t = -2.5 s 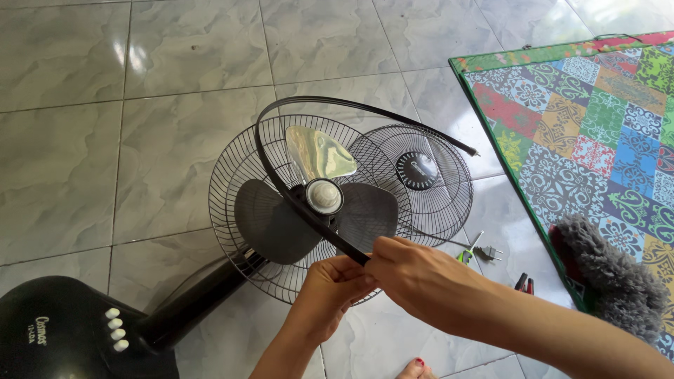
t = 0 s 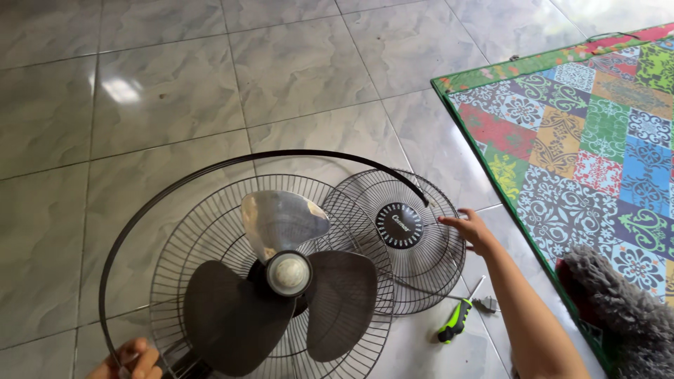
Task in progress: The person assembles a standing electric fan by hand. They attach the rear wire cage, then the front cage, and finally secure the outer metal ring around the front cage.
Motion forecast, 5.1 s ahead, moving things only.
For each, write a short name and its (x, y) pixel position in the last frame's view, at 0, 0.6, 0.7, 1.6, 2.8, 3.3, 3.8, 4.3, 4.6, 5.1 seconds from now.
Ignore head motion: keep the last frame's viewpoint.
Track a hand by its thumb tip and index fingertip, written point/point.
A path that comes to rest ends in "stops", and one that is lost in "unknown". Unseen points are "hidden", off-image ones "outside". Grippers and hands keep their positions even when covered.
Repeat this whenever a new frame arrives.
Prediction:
black open rim ring: hidden (206, 152) (207, 154) (237, 150) (285, 153) (283, 147) (269, 172) (259, 209) (266, 215) (261, 216)
front wire cage with logo badge: (397, 231) (397, 231) (397, 231) (397, 231) (397, 231) (376, 223) (447, 204) (343, 274) (296, 307) (282, 304)
three-blade fan propeller: (288, 274) (296, 280) (296, 280) (304, 276) (295, 275) stops
right hand: (440, 219)/(459, 206) (384, 280)/(377, 253) (385, 275)/(377, 251) (383, 236)/(367, 222) (430, 237)/(468, 229) (431, 222)/(442, 228) (570, 208)/(568, 216) (461, 273)/(458, 275) (425, 266)/(416, 278) (415, 278)/(411, 275)

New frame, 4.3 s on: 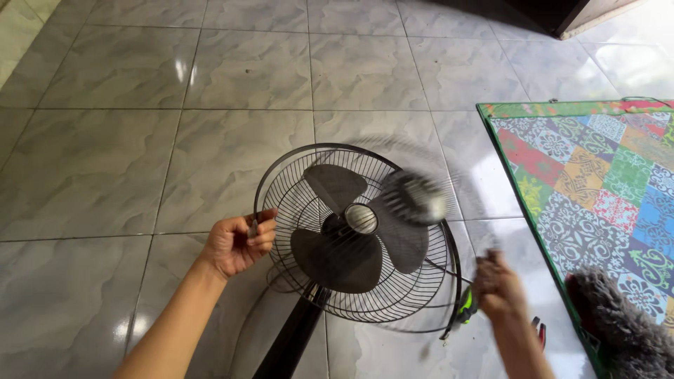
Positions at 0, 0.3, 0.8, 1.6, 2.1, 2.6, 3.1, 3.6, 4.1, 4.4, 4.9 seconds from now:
front wire cage with logo badge: (411, 206) (376, 215) (372, 204) (385, 192) (386, 192) (396, 188) (373, 173) (356, 209) (364, 206) (362, 205) (362, 195)
left hand: (248, 230)/(271, 217) (240, 231)/(246, 225) (240, 231)/(249, 223) (238, 228)/(250, 220) (238, 226)/(250, 219) (238, 226)/(250, 219) (235, 226)/(246, 219) (229, 227)/(241, 220) (231, 230)/(254, 221) (229, 230)/(255, 220) (231, 229)/(261, 214)
right hand: (494, 257)/(492, 257) (463, 243)/(454, 250) (455, 246)/(450, 247) (398, 212)/(401, 185) (385, 278)/(363, 209) (380, 256)/(359, 221) (454, 214)/(450, 207) (406, 302)/(411, 305) (431, 212)/(445, 196) (431, 200)/(426, 206) (421, 184)/(430, 188)

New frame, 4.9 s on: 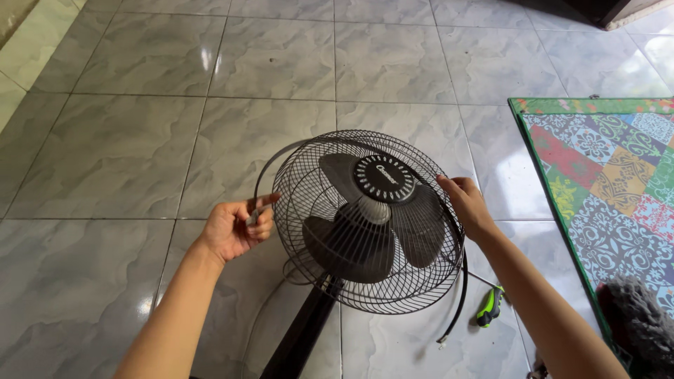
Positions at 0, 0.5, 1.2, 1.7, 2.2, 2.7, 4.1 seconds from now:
front wire cage with logo badge: (380, 187) (389, 195) (387, 197) (388, 198) (386, 201) (389, 200) (406, 207)
left hand: (247, 216)/(277, 203) (256, 218)/(289, 208) (251, 218)/(284, 207) (251, 227)/(289, 221) (248, 234)/(289, 227) (248, 232)/(292, 227) (235, 232)/(268, 210)
right hand: (441, 179)/(450, 183) (450, 191)/(462, 184) (448, 192)/(456, 188) (441, 184)/(445, 175) (440, 185)/(444, 175) (432, 183)/(437, 168) (497, 211)/(500, 207)

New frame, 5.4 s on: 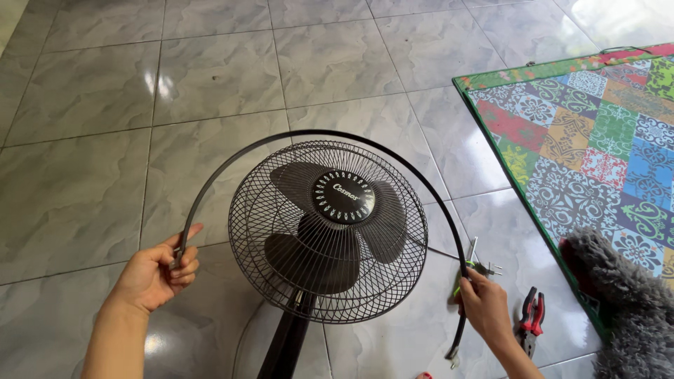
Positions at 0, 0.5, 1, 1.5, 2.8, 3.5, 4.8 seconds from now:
black open rim ring: (342, 135) (334, 131) (339, 144) (341, 134) (293, 108) (296, 114) (310, 130)
left hand: (172, 260)/(200, 229) (185, 276)/(205, 224) (204, 306)/(201, 245) (213, 315)/(211, 247) (187, 269)/(169, 239) (177, 271)/(172, 241) (177, 300)/(179, 253)
right hand: (463, 278)/(461, 265) (458, 289)/(464, 259) (448, 295)/(454, 267) (433, 306)/(443, 277) (409, 278)/(419, 248) (422, 273)/(428, 246) (427, 302)/(435, 276)

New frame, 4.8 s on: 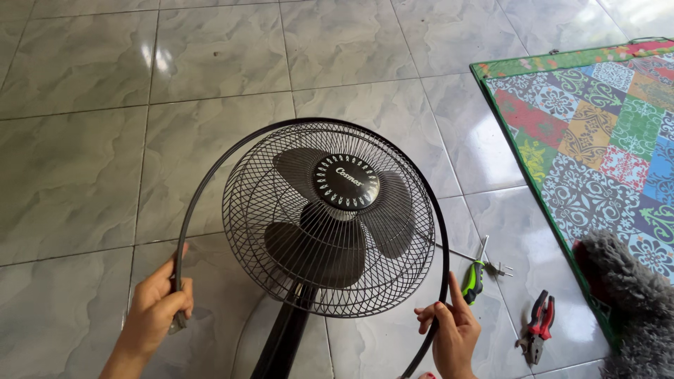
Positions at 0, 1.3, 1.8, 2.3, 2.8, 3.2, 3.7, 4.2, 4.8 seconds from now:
black open rim ring: (324, 120) (330, 121) (331, 123) (332, 123) (328, 128) (330, 126) (319, 88) (308, 108) (326, 127)
left hand: (182, 294)/(184, 244) (225, 316)/(228, 283) (221, 304)/(216, 246) (204, 324)/(200, 263) (211, 342)/(204, 274) (199, 321)/(192, 254) (200, 284)/(195, 241) (201, 262)/(209, 251) (220, 238)/(218, 208)
right hand: (439, 304)/(448, 277) (420, 307)/(439, 277) (429, 298)/(445, 269) (429, 309)/(445, 278) (430, 312)/(444, 278) (428, 314)/(442, 278) (441, 258)/(432, 251) (440, 238)/(421, 240) (442, 242)/(428, 230)

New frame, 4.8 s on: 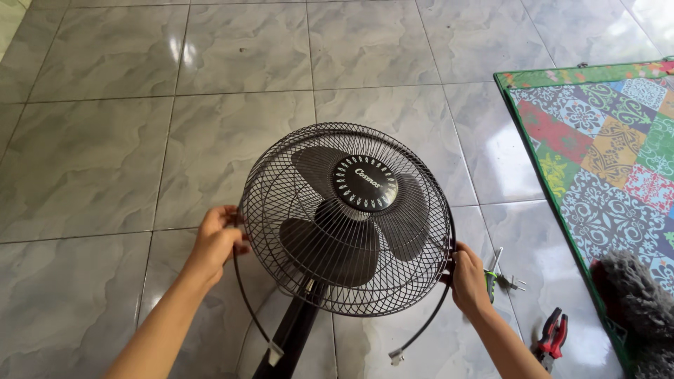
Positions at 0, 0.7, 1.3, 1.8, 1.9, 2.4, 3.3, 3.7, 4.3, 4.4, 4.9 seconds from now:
left hand: (237, 235)/(237, 204) (231, 195)/(242, 197) (237, 185)/(242, 185) (234, 184)/(242, 187) (233, 184)/(241, 185) (242, 181)/(246, 176) (243, 180)/(249, 184) (242, 180)/(249, 182) (239, 179)/(247, 185) (238, 181)/(246, 187) (236, 186)/(247, 186)
right hand: (457, 252)/(443, 239) (467, 224)/(454, 217) (454, 215)/(445, 210) (450, 218)/(441, 207) (450, 217)/(442, 205) (450, 219)/(439, 209) (455, 214)/(446, 208) (452, 211)/(443, 206) (451, 216)/(443, 214) (452, 216)/(444, 216) (450, 219)/(440, 223)

